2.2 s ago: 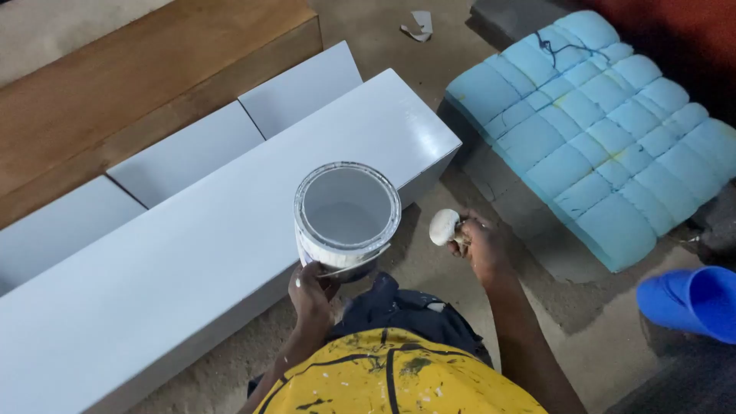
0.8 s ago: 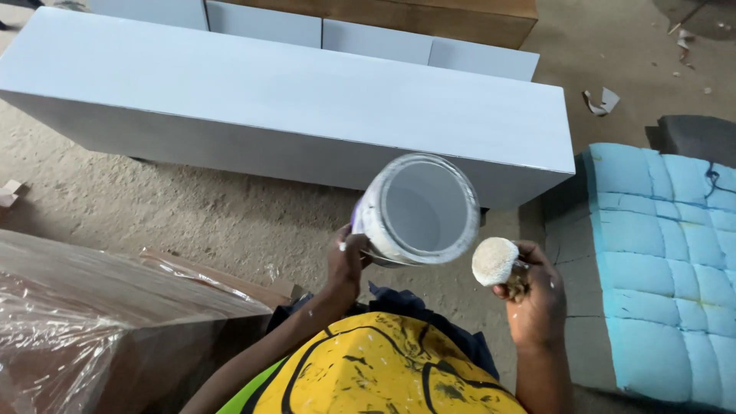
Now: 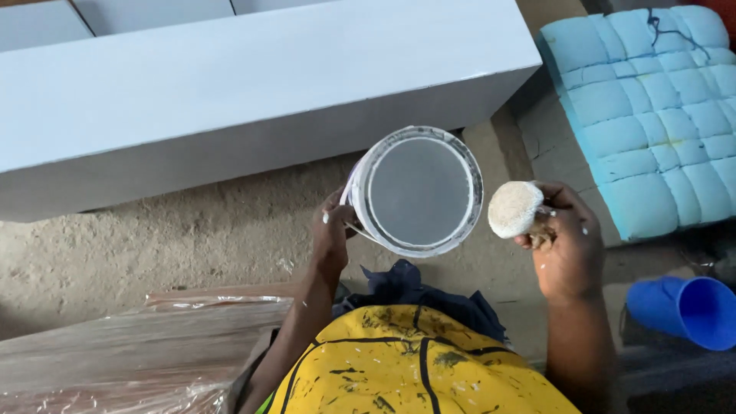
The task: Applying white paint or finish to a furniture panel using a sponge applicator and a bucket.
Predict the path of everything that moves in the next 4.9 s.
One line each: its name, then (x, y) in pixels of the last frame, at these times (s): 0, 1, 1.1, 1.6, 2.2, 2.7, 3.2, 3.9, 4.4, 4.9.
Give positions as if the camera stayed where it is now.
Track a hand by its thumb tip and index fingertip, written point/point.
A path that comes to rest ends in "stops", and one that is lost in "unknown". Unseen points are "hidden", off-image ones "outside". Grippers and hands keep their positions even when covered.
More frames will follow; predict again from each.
white and purple paint can: (414, 192) (438, 152) (413, 146) (382, 127) (289, 109) (248, 74) (161, 72) (132, 77) (160, 101) (149, 100)
round white sponge applicator: (517, 210) (566, 162) (561, 165) (498, 158) (361, 83) (312, 30) (165, 8) (48, 33) (106, 80) (105, 89)
left hand: (350, 219)/(358, 182) (390, 193)/(395, 189) (375, 191)/(377, 183) (336, 152)/(343, 157) (247, 135)/(251, 137) (207, 91)/(214, 92) (102, 84)/(117, 81) (67, 82)/(105, 79) (93, 112)/(124, 94) (84, 111)/(116, 90)
right hand: (543, 212)/(529, 194) (598, 158)/(576, 143) (592, 156)/(569, 146) (524, 150)/(507, 143) (380, 66)/(367, 72) (326, 20)/(317, 24) (176, 1)/(173, 4) (31, 24)/(73, 27) (105, 82)/(118, 86) (158, 116)/(171, 119)

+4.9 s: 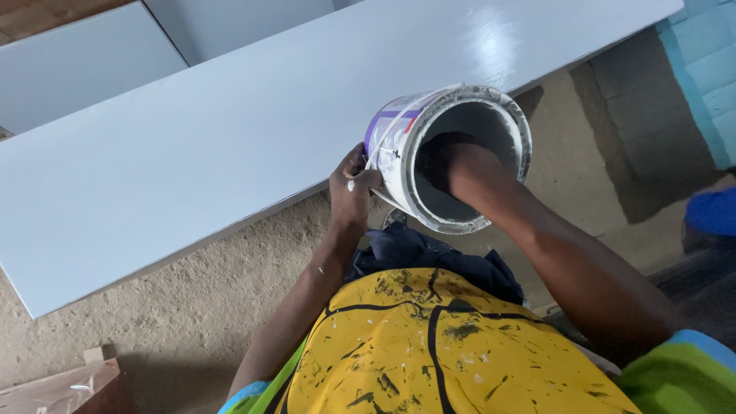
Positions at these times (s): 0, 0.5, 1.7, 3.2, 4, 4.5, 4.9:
white and purple paint can: (444, 156) (432, 155) (423, 152) (396, 162) (164, 231) (86, 236) (7, 276)
round white sponge applicator: (446, 165) (456, 178) (452, 184) (460, 154) (233, 232) (96, 231) (2, 306)
left hand: (376, 183)/(368, 144) (375, 184)/(362, 149) (383, 182)/(356, 148) (367, 205)/(338, 186) (137, 295)/(132, 269) (72, 308)/(77, 292) outside
right hand: (440, 169)/(440, 166) (464, 156)/(457, 162) (422, 171)/(430, 170) (451, 135)/(436, 148) (225, 211)/(208, 210) (66, 201)/(61, 197) (8, 298)/outside

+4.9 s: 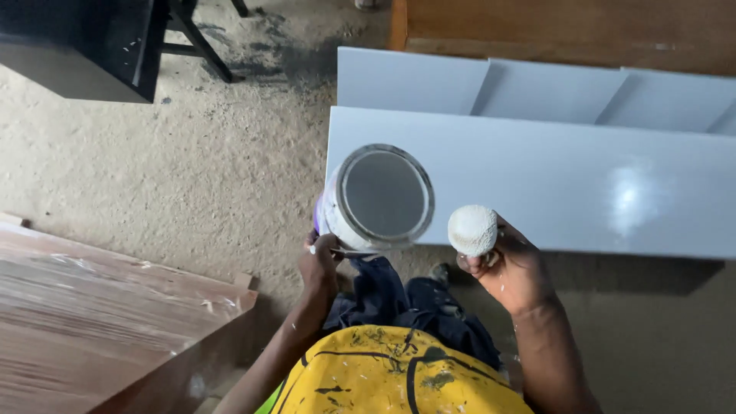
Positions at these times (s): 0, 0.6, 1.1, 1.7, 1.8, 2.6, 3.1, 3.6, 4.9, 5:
white and purple paint can: (373, 201) (323, 207) (333, 201) (300, 211) (291, 209) (260, 230) (269, 227) (279, 178) (316, 131) (320, 131)
round white sponge applicator: (473, 231) (451, 251) (459, 237) (427, 240) (413, 236) (383, 239) (352, 231) (391, 237) (390, 233) (314, 225)
left hand: (338, 242)/(324, 227) (303, 245)/(308, 248) (316, 242)/(321, 243) (280, 250)/(282, 250) (267, 248)/(274, 249) (242, 260)/(247, 265) (245, 257)/(248, 256) (256, 211)/(258, 212) (291, 167)/(290, 167) (295, 165)/(294, 165)
right hand: (489, 229)/(474, 221) (466, 250)/(458, 255) (469, 238)/(466, 242) (442, 236)/(438, 248) (428, 231)/(423, 244) (387, 237)/(388, 239) (350, 229)/(344, 228) (394, 235)/(393, 235) (394, 231)/(391, 234) (311, 225)/(312, 226)

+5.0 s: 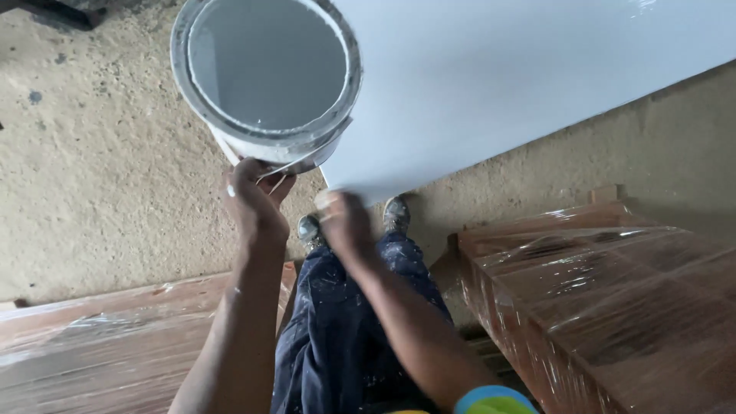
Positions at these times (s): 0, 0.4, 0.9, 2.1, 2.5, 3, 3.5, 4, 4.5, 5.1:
white and purple paint can: (268, 80) (243, 83) (237, 86) (253, 189) (330, 236) (367, 282) (358, 284) (360, 275) (360, 258) (351, 272)
round white sponge applicator: (327, 201) (536, 127) (312, 183) (397, 226) (370, 311) (381, 281) (387, 265) (382, 315) (404, 347) (402, 327)
left hand: (264, 160)/(260, 154) (248, 171)/(246, 158) (245, 174)/(243, 159) (218, 272)/(215, 235) (265, 298)/(259, 230) (273, 329)/(271, 247) (272, 329)/(269, 249) (283, 327)/(270, 243) (289, 311)/(276, 237) (288, 323)/(259, 244)
right hand: (323, 205)/(324, 202) (546, 116)/(542, 124) (315, 198)/(313, 184) (387, 226)/(400, 214) (375, 331)/(378, 276) (384, 260)/(397, 235) (385, 269)/(399, 268) (396, 295)/(404, 304) (391, 325)/(384, 315) (373, 299)/(410, 297)

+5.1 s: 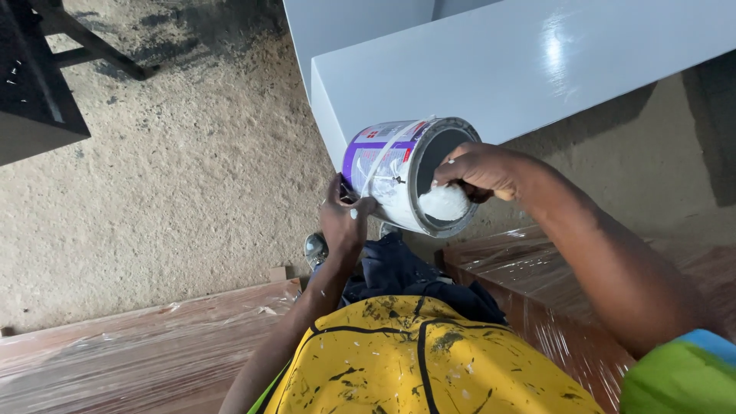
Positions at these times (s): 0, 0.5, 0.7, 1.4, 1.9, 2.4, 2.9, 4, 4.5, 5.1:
white and purple paint can: (409, 175) (414, 175) (413, 174) (404, 168) (392, 159) (387, 159) (385, 149) (405, 174) (406, 178) (410, 177)
round white sponge applicator: (444, 202) (443, 195) (440, 201) (431, 194) (408, 187) (411, 188) (431, 186) (429, 196) (441, 222) (442, 220)
left hand: (375, 201)/(342, 172) (378, 198)/(346, 170) (379, 197)/(346, 171) (368, 189)/(335, 165) (353, 190)/(332, 165) (346, 186)/(332, 163) (334, 190)/(323, 164) (352, 201)/(338, 164) (360, 206)/(347, 170) (365, 203)/(342, 169)
right hand: (428, 179)/(445, 188) (441, 176)/(451, 190) (435, 178)/(446, 192) (425, 171)/(436, 184) (408, 174)/(410, 177) (412, 180)/(410, 179) (437, 181)/(433, 170) (440, 174)/(429, 174) (435, 199)/(425, 203) (428, 194)/(430, 205)

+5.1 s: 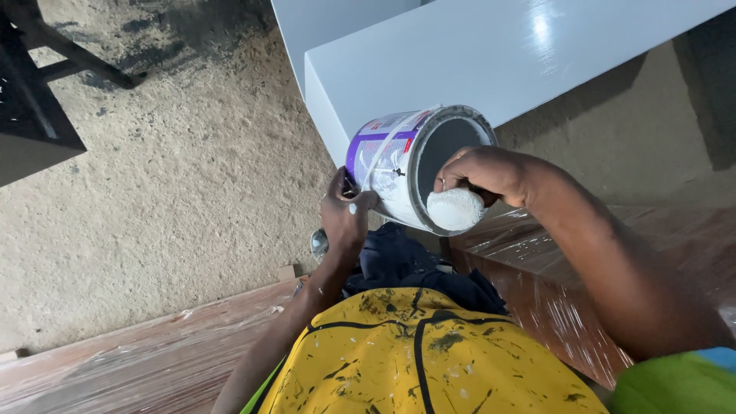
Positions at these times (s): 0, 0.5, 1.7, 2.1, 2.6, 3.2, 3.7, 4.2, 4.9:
white and purple paint can: (420, 168) (417, 169) (301, 152) (313, 154) (307, 165) (316, 60) (325, 58) (331, 56) (323, 56)
round white sponge applicator: (455, 208) (450, 200) (438, 136) (421, 141) (418, 132) (498, 112) (338, 170) (479, 117) (502, 96)
left hand: (378, 197)/(350, 164) (373, 194)/(346, 158) (304, 195)/(293, 187) (314, 191)/(303, 178) (307, 204)/(302, 196) (305, 107)/(307, 105) (309, 106)/(306, 107) (318, 101)/(314, 102) (313, 101)/(314, 88)
right hand: (440, 183)/(442, 194) (442, 181)/(448, 188) (446, 132)/(439, 131) (422, 140)/(423, 134) (419, 133)/(416, 135) (501, 106)/(503, 105) (336, 179)/(335, 169) (486, 106)/(487, 110) (511, 88)/(511, 87)

